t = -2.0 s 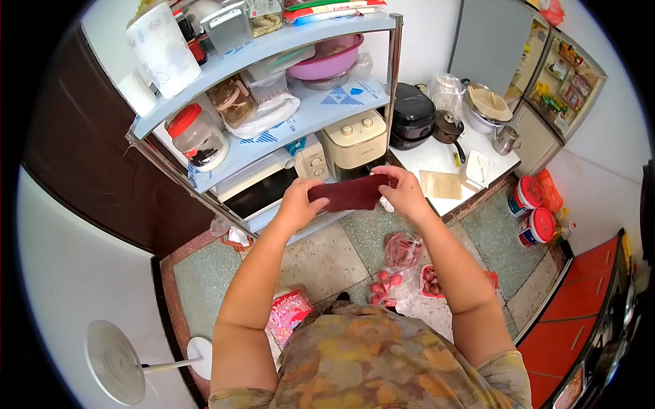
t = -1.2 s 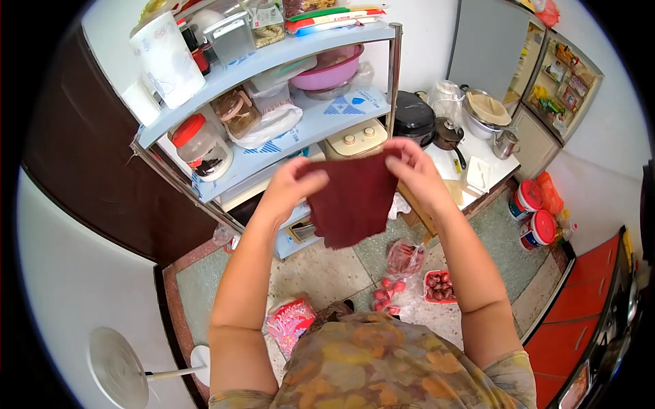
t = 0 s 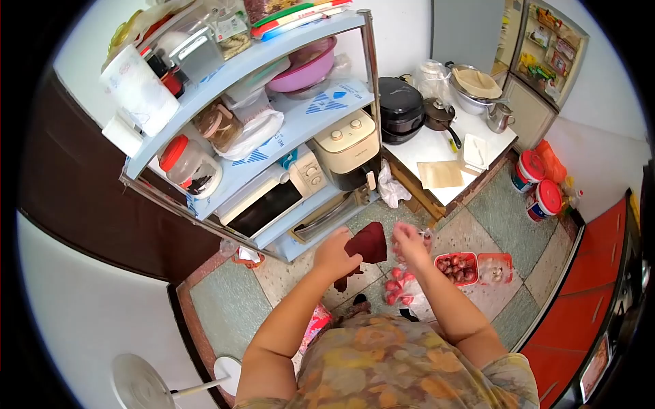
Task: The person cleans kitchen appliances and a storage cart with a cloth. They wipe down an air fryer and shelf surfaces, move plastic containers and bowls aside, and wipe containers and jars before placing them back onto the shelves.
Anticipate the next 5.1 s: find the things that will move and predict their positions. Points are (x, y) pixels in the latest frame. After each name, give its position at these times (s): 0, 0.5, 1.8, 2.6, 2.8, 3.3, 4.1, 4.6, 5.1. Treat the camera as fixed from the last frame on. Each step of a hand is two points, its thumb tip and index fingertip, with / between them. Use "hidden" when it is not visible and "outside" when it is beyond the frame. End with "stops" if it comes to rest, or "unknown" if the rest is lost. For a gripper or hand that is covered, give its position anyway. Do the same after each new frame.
dark red cloth: (366, 245) (410, 272) (373, 187) (382, 132) (380, 132) (381, 131) (359, 159) (381, 148) (339, 175)
left hand: (358, 257)/(350, 244) (424, 242)/(431, 243) (332, 167)/(334, 155) (356, 147)/(365, 137) (355, 147)/(365, 137) (357, 146)/(364, 137) stops
right hand: (391, 231)/(393, 222) (428, 243)/(404, 240) (390, 177)/(377, 178) (378, 138)/(385, 131) (381, 135)/(382, 131) (382, 134)/(383, 132) (347, 159)/(361, 155) (374, 145)/(384, 142) (341, 174)/(350, 172)

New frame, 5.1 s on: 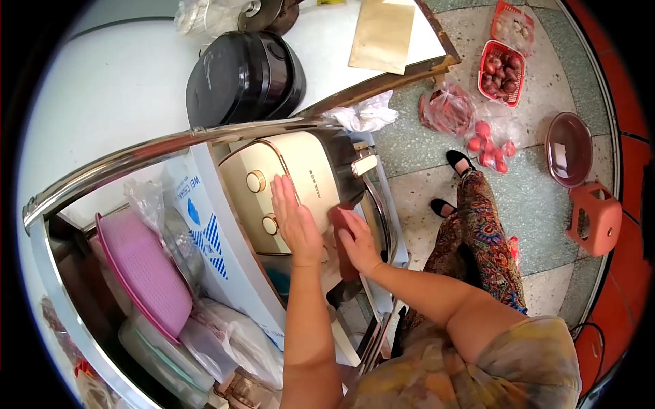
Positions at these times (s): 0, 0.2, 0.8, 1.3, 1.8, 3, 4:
dark red cloth: (345, 235) (365, 218) (331, 150) (307, 126) (297, 139) (256, 157) (264, 129)
left hand: (300, 205)/(285, 177) (302, 204)/(285, 176) (304, 204)/(283, 175) (304, 202)/(281, 179) (303, 203)/(279, 177) (303, 216)/(289, 200) (299, 218)/(287, 208)
right hand: (342, 232)/(342, 211) (366, 205)/(369, 189) (323, 127)/(320, 116) (318, 130)/(310, 117) (307, 145)/(296, 126) (256, 206)/(255, 206) (245, 169)/(236, 172)

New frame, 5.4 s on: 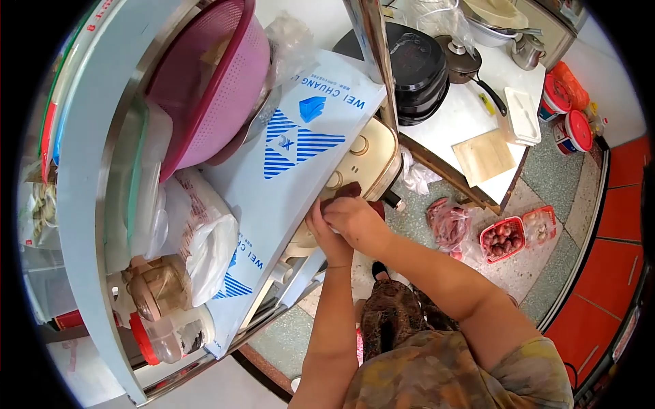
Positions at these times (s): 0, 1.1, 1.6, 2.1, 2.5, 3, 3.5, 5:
dark red cloth: (350, 194) (334, 206) (324, 204) (330, 160) (366, 120) (341, 143) (302, 173) (366, 219)
left hand: (343, 213)/(318, 200) (340, 207)/(307, 198) (307, 174)/(289, 170) (345, 111)/(329, 96) (369, 108)/(357, 92) (353, 112)/(338, 94) (308, 137)/(285, 125) (360, 218)/(356, 205)
right hand: (337, 229)/(327, 221) (361, 176)/(362, 144) (360, 175)/(362, 143) (362, 177)/(367, 145) (365, 177)/(369, 146) unknown

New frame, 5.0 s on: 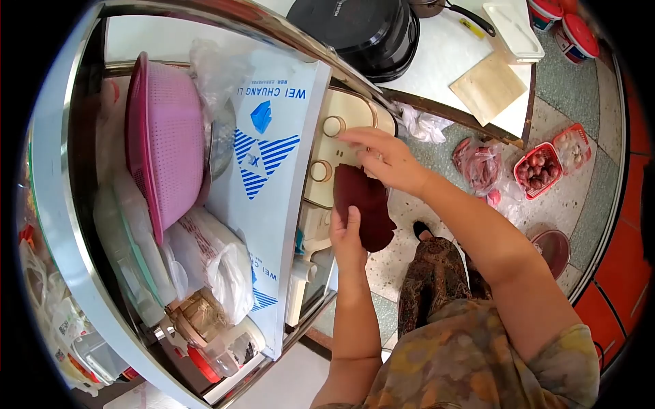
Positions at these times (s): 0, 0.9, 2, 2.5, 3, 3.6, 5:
dark red cloth: (362, 204) (381, 156) (426, 130) (376, 98) (397, 116) (390, 108) (384, 72)
left hand: (353, 206)/(348, 191) (359, 201)/(332, 185) (348, 202)/(330, 179) (349, 202)/(331, 177) (352, 203)/(331, 179) (349, 211)/(325, 185) (348, 216)/(331, 190)
right hand: (360, 160)/(343, 142) (327, 164)/(318, 152) (431, 127)/(428, 116) (385, 108)/(379, 96) (401, 120)/(398, 112) (400, 113)/(393, 103) (386, 62)/(393, 65)

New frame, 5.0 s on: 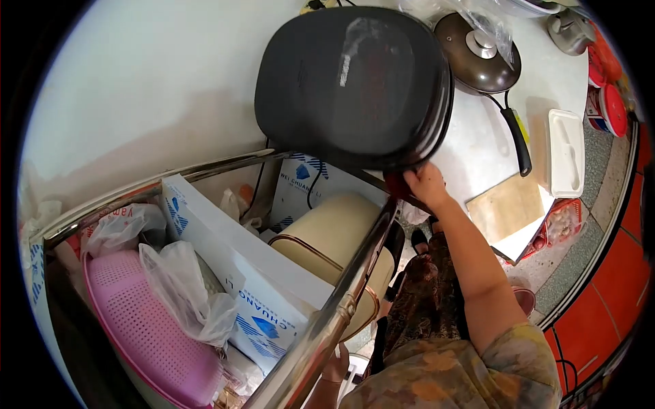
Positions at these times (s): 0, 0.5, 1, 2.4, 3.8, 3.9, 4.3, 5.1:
dark red cloth: (399, 184) (341, 191) (347, 195) (302, 219) (326, 214) (316, 228) (443, 271) (388, 313)
cream air fryer: (340, 256) (340, 256) (340, 256) (340, 256) (340, 256) (340, 256) (340, 256) (349, 271)
left hand: (342, 345)/(328, 329) (340, 343)/(329, 333) (344, 346)/(333, 333) (341, 327)/(333, 316) (340, 340)/(327, 328) (340, 340)/(326, 328) (343, 339)/(328, 329) (335, 337)/(322, 332)
right hand: (405, 171)/(411, 173) (349, 195)/(335, 179) (345, 201)/(336, 191) (313, 212)/(297, 218) (331, 213)/(316, 207) (317, 223)/(300, 214) (456, 264)/(449, 248) (377, 307)/(386, 278)

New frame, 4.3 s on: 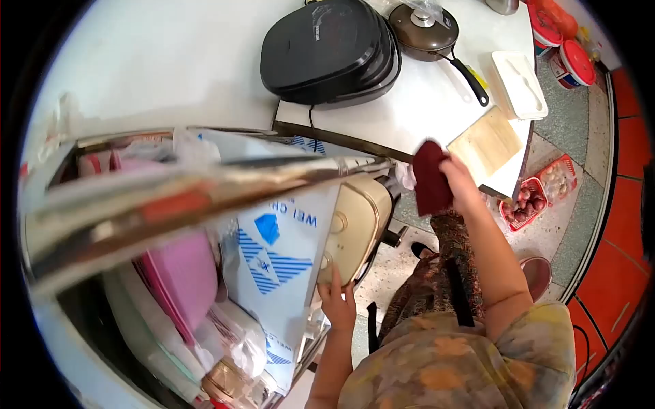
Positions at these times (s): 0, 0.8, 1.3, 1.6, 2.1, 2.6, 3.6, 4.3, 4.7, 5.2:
dark red cloth: (431, 179) (395, 262) (371, 244) (370, 226) (369, 257) (368, 281) (320, 248) hidden hidden (357, 230)
cream air fryer: (356, 227) (350, 221) (342, 210) stops
left hand: (350, 285)/(333, 268) (341, 280)/(326, 266) (322, 260)/(306, 249) (324, 245)/(306, 235) (363, 276)/(349, 261) (358, 288)/(359, 274) (294, 250)/(291, 235) (278, 238)/(278, 224) (299, 215)/(303, 203) (334, 234)/(334, 222)
right hand: (440, 166)/(429, 157) (382, 251)/(388, 228) (360, 231)/(368, 211) (358, 211)/(367, 190) (369, 238)/(373, 228) (377, 256)/(370, 255) (366, 211)/(369, 198) stops

